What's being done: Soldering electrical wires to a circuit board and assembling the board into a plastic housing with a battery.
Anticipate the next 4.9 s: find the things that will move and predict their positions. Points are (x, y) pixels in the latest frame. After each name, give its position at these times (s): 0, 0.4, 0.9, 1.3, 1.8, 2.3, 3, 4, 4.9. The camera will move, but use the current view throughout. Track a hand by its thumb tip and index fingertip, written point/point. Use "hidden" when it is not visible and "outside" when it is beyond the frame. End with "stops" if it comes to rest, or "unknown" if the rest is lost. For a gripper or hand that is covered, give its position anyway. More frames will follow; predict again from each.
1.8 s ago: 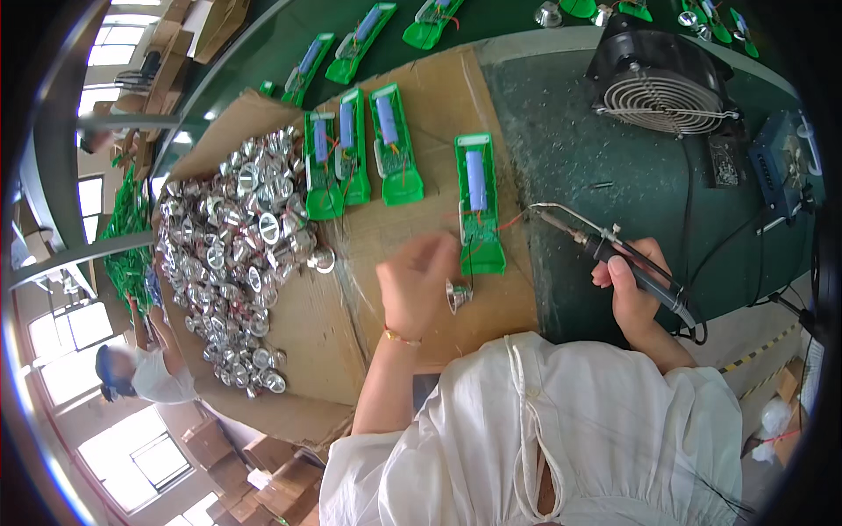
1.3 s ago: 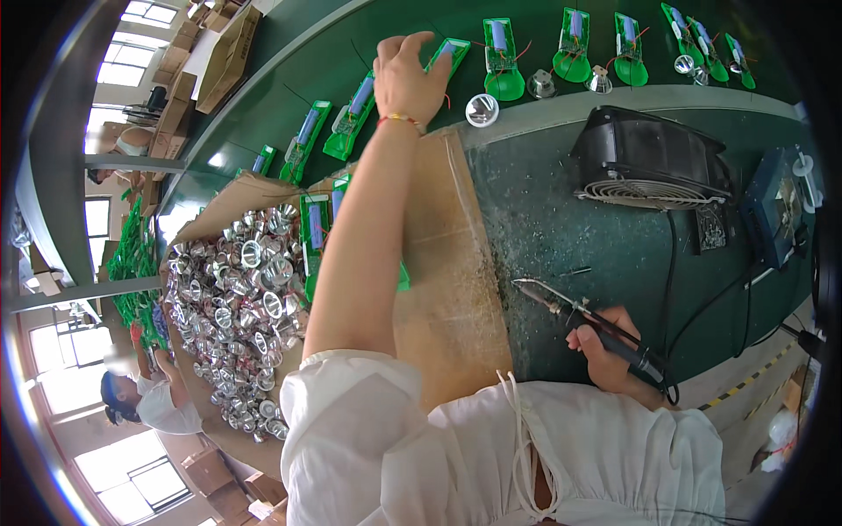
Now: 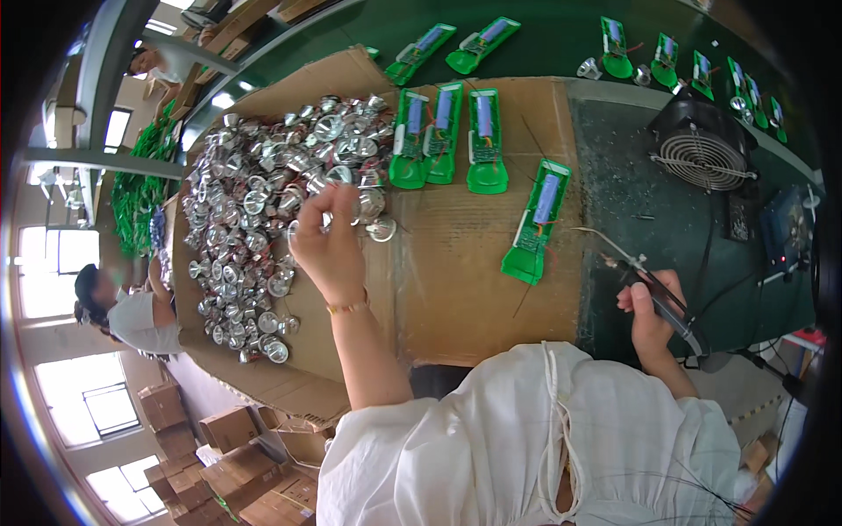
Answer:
soldering iron: (654, 297) (610, 294) (610, 293) (612, 291) (616, 298) (614, 301) (636, 293) (662, 271) (660, 286)
green housing with battery: (485, 141) (485, 141) (485, 141) (485, 141) (485, 141) (485, 141) (485, 141) (550, 190) (560, 230)
silver reflector with wires: (337, 181) (405, 216) (490, 261) (488, 261) (488, 262) (533, 185) (585, 80) stops
left hand: (355, 190)/(353, 190) (506, 255)/(500, 257) (509, 252)/(503, 253) (510, 250)/(505, 254) (509, 254)/(504, 256) (515, 259)/(512, 257) (503, 253)/(500, 250) (558, 208)/(547, 158) (479, 282)/(470, 264)
right hand: (634, 282)/(639, 277) (591, 284)/(599, 278) (588, 279)/(595, 278) (592, 280)/(597, 278) (598, 290)/(604, 285) (593, 287)/(600, 287) (620, 279)/(625, 275) (654, 263)/(654, 261) (652, 277)/(654, 273)

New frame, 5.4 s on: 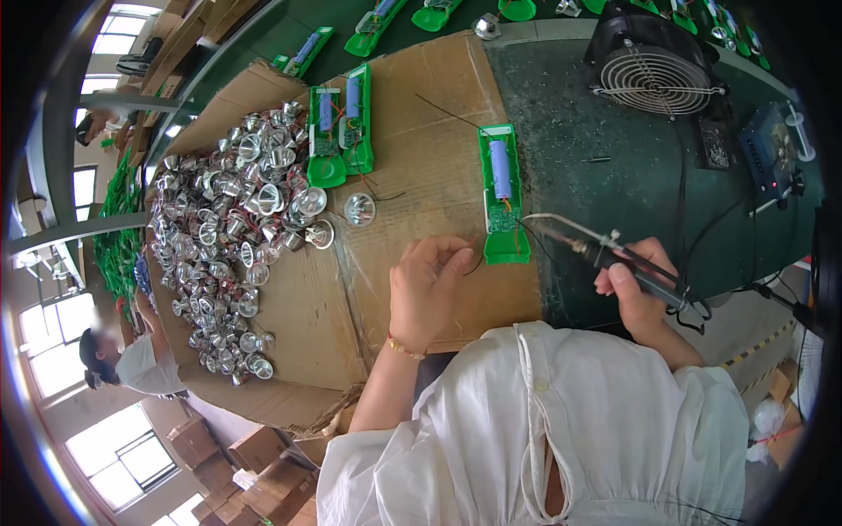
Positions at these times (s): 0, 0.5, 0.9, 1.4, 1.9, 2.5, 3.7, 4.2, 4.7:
soldering iron: (621, 268) (608, 273) (618, 275) (618, 276) (602, 268) (624, 261) (629, 236) (635, 217) (628, 250)
green housing with battery: (435, 11) (435, 11) (435, 11) (435, 11) (435, 11) (435, 11) (483, 6) (500, 181) (500, 181)
silver reflector with wires: (464, 260) (472, 251) (472, 249) (458, 263) hidden hidden outside stops
silver reflector with wires: (359, 208) (359, 208) (359, 208) (359, 208) (359, 208) (359, 208) (359, 208) (359, 208) (396, 242)
left hand: (468, 251)/(463, 252) (493, 237)/(486, 239) (496, 235)/(487, 240) (487, 251)/(481, 244) (497, 240)/(489, 243) (490, 238)/(486, 245) (454, 31)/(447, 36) (392, 216)/(376, 225) (412, 228)/(404, 227)
right hand: (611, 264)/(616, 255) (586, 266)/(595, 259) (595, 269)/(604, 260) (597, 268)/(605, 260) (579, 256)/(585, 253) (602, 246)/(607, 241) (597, 228)/(608, 222) (622, 205)/(623, 201) (615, 237)/(619, 231)

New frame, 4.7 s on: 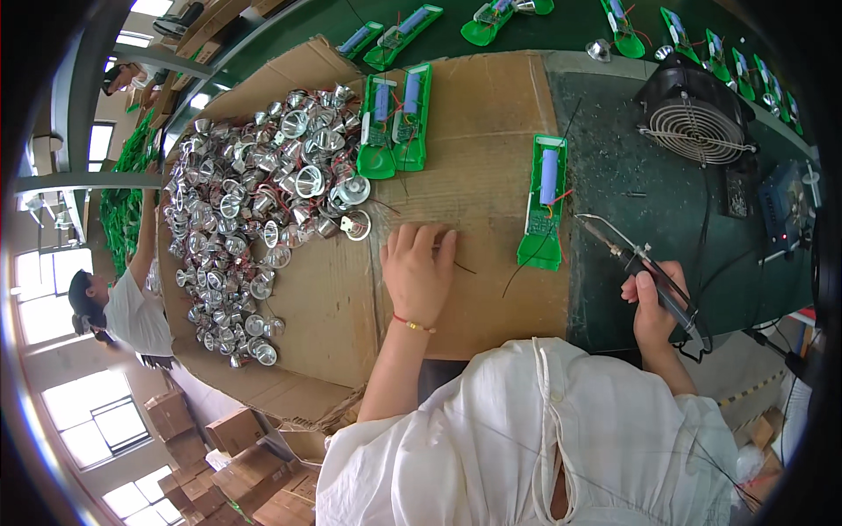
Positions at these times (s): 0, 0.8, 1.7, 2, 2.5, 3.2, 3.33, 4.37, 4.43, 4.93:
soldering iron: (651, 283) (630, 298) (630, 295) (637, 297) (644, 295) (633, 297) (631, 291) (656, 271) (658, 265) (648, 263)
green housing with battery: (543, 203) (543, 203) (543, 203) (543, 203) (543, 203) (543, 203) (543, 203) (543, 203) (543, 202) (494, 3)
silver reflector with wires: (435, 245) (515, 282) (498, 266) (499, 264) (503, 278) (512, 274) (511, 276) (504, 285) (513, 289) (467, 33)
left hand: (452, 233)/(444, 231) (525, 245)/(521, 245) (529, 245)/(524, 244) (531, 244)/(525, 246) (483, 241)/(481, 238) (519, 243)/(519, 246) (524, 240)/(519, 243) (518, 237)/(515, 243) (518, 251)/(513, 252) (470, 8)/(463, 10)
right hand: (641, 269)/(645, 264) (609, 285)/(618, 278) (610, 284)/(617, 278) (617, 283)/(624, 278) (633, 283)/(636, 279) (613, 285)/(619, 278) (610, 279)/(616, 272) (639, 259)/(644, 254) (645, 250)/(650, 248) (623, 250)/(634, 245)

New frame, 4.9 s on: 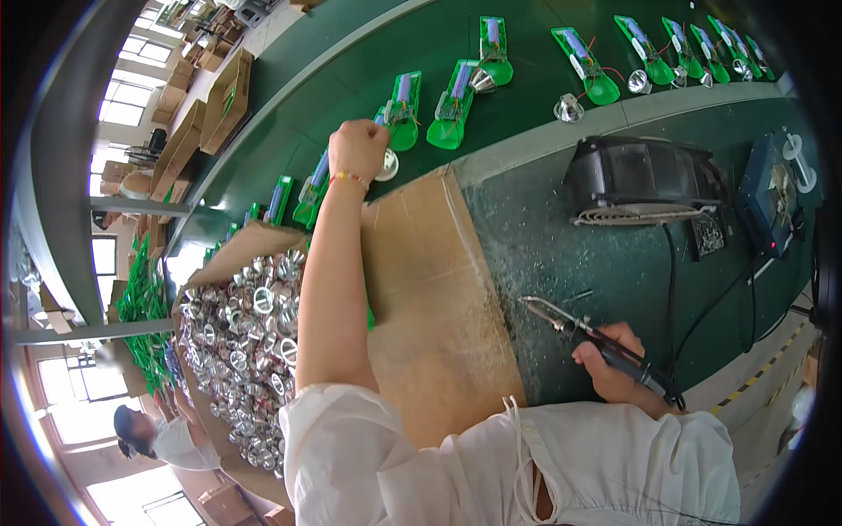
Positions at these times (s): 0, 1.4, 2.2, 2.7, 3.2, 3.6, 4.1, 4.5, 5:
soldering iron: (608, 351) (609, 359) (561, 374) (570, 376) (580, 381) (568, 380) (579, 377) (600, 356) (598, 355)
green housing with battery: (404, 110) (459, 88) stops
green housing with battery: (453, 104) (453, 104) (453, 104) (453, 104) (453, 104) (453, 104) (453, 104) (466, 305) (471, 69)
silver reflector with wires: (384, 164) (448, 122) stops
silver reflector with wires: hidden (283, 381) (439, 374) (436, 374) (442, 376) (446, 378) (446, 374) (473, 394) (499, 119)
left hand: (382, 127)/(379, 129) (298, 336)/(302, 337) (462, 345)/(456, 349) (461, 345)/(456, 354) (470, 363)/(465, 364) (470, 347)/(464, 353) (469, 344)/(463, 351) (463, 349)/(456, 351) (481, 78)/(469, 80)
right hand: (579, 346)/(592, 335) (591, 351)/(598, 344) (530, 367)/(543, 360) (543, 370)/(554, 360) (552, 376)/(564, 364) (538, 373)/(550, 364) (557, 372)/(567, 362) (573, 348)/(582, 340) (566, 350)/(579, 340)

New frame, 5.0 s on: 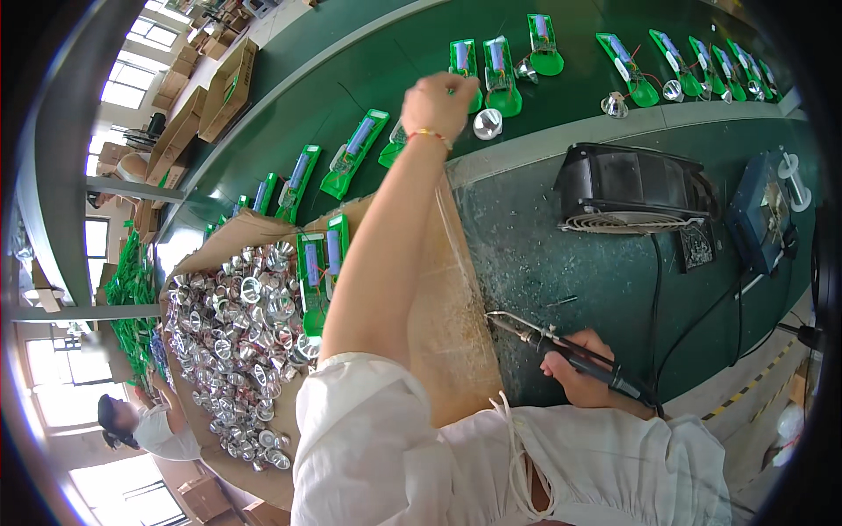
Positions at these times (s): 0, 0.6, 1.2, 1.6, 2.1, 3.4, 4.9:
soldering iron: (579, 362) (587, 339) (590, 348) (585, 343) (584, 347) (592, 355) (540, 414)
green housing with battery: (463, 74) (483, 87) stops
green housing with battery: (396, 142) (421, 271) (426, 400) (455, 359) stops
silver reflector with wires: (488, 124) (471, 130) stops
silver reflector with wires: (323, 397) (323, 397) (323, 397) (323, 397) (323, 397) (347, 407) (421, 409)
small white plastic piece: hidden (400, 230) (369, 296) (369, 296) (426, 305) hidden hidden
left hand: (472, 82)/(461, 84) (444, 310)/(414, 264) (429, 439)/(411, 397) (381, 316)/(374, 300) (416, 287)/(412, 283) (356, 386)/(351, 383) (446, 385)/(445, 387)
right hand: (546, 356)/(559, 346) (567, 331)/(573, 324) (564, 333)/(570, 328) (564, 335)/(570, 330) (560, 337)/(567, 331) (573, 344)/(577, 335) (513, 408)/(526, 401)

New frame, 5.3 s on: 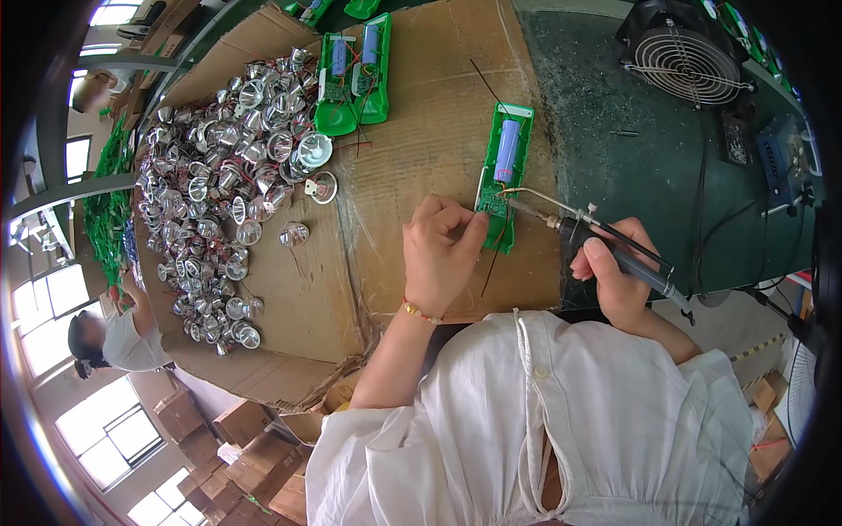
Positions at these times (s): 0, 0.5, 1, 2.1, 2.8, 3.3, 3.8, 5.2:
soldering iron: (612, 252) (646, 218) (638, 222) (649, 214) (620, 240) (625, 240) (619, 235) (613, 226)
green housing with battery: (503, 178) (501, 165) outside outside outside outside hidden hidden
green housing with battery: outside outside outside (509, 152) stops
silver reflector with wires: (455, 233) (487, 263) outside outside outside outside outside hidden
silver reflector with wires: hidden (311, 150) hidden (304, 194) (402, 201) (479, 210) (476, 209) hidden
left hand: (479, 216)/(476, 221) (474, 214)/(472, 221) outside (315, 180)/(309, 177) (490, 191)/(485, 196) (502, 198)/(496, 194) (501, 195)/(495, 197) (492, 189)/(484, 198)
right hand: (590, 241)/(596, 236) (632, 208)/(639, 204) (612, 206)/(622, 202) (631, 197)/(632, 193) (596, 233)/(604, 223) (601, 229)/(610, 222) (593, 222)/(600, 218) (586, 213)/(593, 213)

